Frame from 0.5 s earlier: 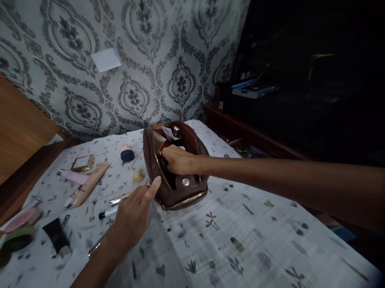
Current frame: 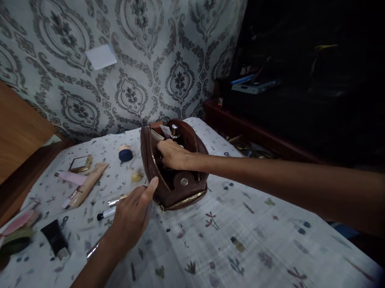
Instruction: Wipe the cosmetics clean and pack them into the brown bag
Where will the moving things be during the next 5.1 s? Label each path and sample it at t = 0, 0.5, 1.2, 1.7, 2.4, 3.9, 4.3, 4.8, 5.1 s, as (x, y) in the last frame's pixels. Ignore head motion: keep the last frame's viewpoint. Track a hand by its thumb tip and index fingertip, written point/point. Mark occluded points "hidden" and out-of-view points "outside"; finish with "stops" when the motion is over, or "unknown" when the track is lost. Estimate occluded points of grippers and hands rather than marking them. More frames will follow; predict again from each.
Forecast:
blue cleaning cloth: (147, 210) (149, 208) (150, 206) (160, 239) hidden hidden (41, 211) (117, 227) (111, 243)
round green jar with dark lid: (16, 242) (16, 242) (16, 242) (16, 242) (16, 242) hidden hidden hidden (125, 236)
left hand: (147, 197)/(156, 178) (149, 197)/(156, 179) (148, 198)/(156, 179) (164, 240)/(173, 225) (153, 229)/(154, 220) (46, 222)/(42, 226) (51, 210)/(56, 206) (123, 219)/(128, 217) (124, 220)/(127, 220)
right hand: (163, 161)/(159, 158) (166, 161)/(157, 149) (195, 205)/(176, 198) (188, 211)/(174, 201) (140, 243)/(124, 243) (137, 239)/(133, 233) (137, 240)/(132, 239) (142, 237)/(133, 225) (139, 252)/(131, 223)

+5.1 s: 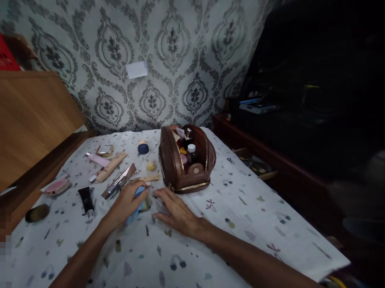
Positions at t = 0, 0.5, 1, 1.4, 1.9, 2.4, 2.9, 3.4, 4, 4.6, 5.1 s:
blue cleaning cloth: (137, 203) (145, 211) (142, 213) (142, 208) (144, 206) (146, 209) (147, 204) (148, 210) (139, 217) (148, 210) (145, 215)
round green jar with dark lid: (144, 204) (155, 210) (154, 214) (154, 206) (156, 197) (157, 212) (159, 206) (158, 206) (155, 207) (155, 202) (155, 200)
left hand: (148, 189)/(148, 191) (153, 187)/(153, 195) (150, 182)/(151, 189) (146, 181)/(150, 188) (153, 196)/(154, 187) (155, 191)/(155, 195) (150, 187)/(153, 186) (155, 196)/(158, 196) (149, 192)/(153, 199) (160, 215)/(158, 191) (156, 211)/(156, 196)
right hand: (155, 215)/(151, 194) (153, 223)/(149, 197) (154, 226)/(148, 204) (154, 214)/(153, 197) (159, 203)/(158, 193) (156, 226)/(150, 205) (156, 216)/(156, 200) (158, 215)/(155, 200) (154, 214)/(154, 198) (156, 204)/(158, 193) (159, 207)/(160, 194)

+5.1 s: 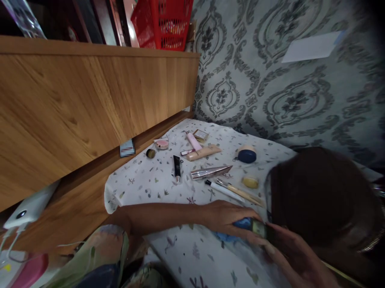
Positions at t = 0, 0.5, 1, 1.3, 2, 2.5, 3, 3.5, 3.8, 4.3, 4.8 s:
blue cleaning cloth: (235, 230) (231, 234) (244, 245) (277, 256) hidden hidden hidden hidden hidden hidden hidden
round green jar with dark lid: (260, 230) (261, 240) (280, 243) (342, 257) outside (350, 207) (356, 219) (362, 231) (366, 239) stops
brown leather cosmetic bag: (343, 216) (343, 216) (343, 216) (343, 216) (360, 226) (368, 227) (371, 228) (376, 230) (381, 232) outside outside
left hand: (260, 245)/(263, 226) (265, 223)/(257, 231) (274, 236)/(278, 225) (320, 250)/(307, 233) (370, 238)/outside (369, 236)/outside (371, 237)/outside (367, 235)/outside (369, 236)/outside (361, 236)/outside (352, 237)/outside
right hand: (263, 243)/(264, 227) (261, 251)/(263, 230) (282, 261)/(293, 237) outside outside (334, 227)/(340, 219) unknown

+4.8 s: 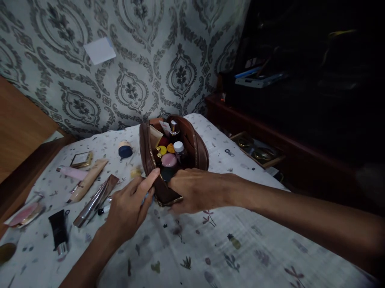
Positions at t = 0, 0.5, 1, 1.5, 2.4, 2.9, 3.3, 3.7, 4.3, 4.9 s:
blue cleaning cloth: hidden (140, 213) (136, 221) hidden hidden hidden (95, 208) (70, 234) (74, 234) (80, 238)
slim beige tube with silver cap: (121, 197) (121, 197) (121, 197) (121, 197) (121, 197) (121, 197) (114, 202) (107, 223) (108, 223) (111, 220)
left hand: (150, 189)/(158, 167) (147, 211)/(147, 188) (135, 229)/(140, 218) (84, 209)/(94, 194) (104, 210)/(109, 202) (107, 207)/(110, 201) (100, 208)/(103, 203) (85, 219)/(93, 210) (87, 217)/(94, 211) (90, 211)/(99, 208)
right hand: (170, 210)/(181, 202) (171, 193)/(171, 189) (140, 227)/(129, 219) (122, 241)/(117, 239) (129, 240)/(125, 236) (113, 243)/(117, 234) (114, 236)/(125, 220) (112, 232)/(125, 223) (115, 232)/(129, 225) (117, 230)/(129, 225)

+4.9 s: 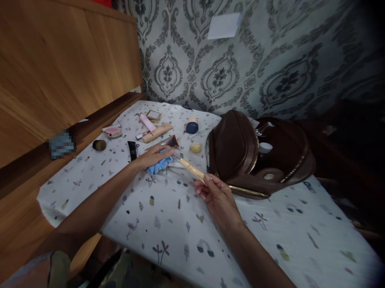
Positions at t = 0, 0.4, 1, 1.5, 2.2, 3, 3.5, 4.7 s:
blue cleaning cloth: (159, 165) (159, 162) (165, 165) (170, 182) (166, 198) (184, 204) (244, 171) (243, 171)
slim beige tube with silver cap: (190, 167) (189, 167) (184, 171) (187, 177) (183, 194) (205, 196) (339, 177) (246, 129)
left hand: (176, 152)/(174, 155) (175, 155)/(173, 154) (180, 151)/(177, 154) (194, 180)/(184, 187) (194, 186)/(196, 201) (216, 181)/(200, 203) (255, 165)/(266, 160) (241, 163)/(271, 155)
right hand: (204, 175)/(202, 179) (202, 175)/(200, 181) (194, 180)/(191, 187) (198, 179)/(193, 179) (205, 181)/(199, 171) (256, 186)/(248, 169) outside (260, 128)/(251, 124)

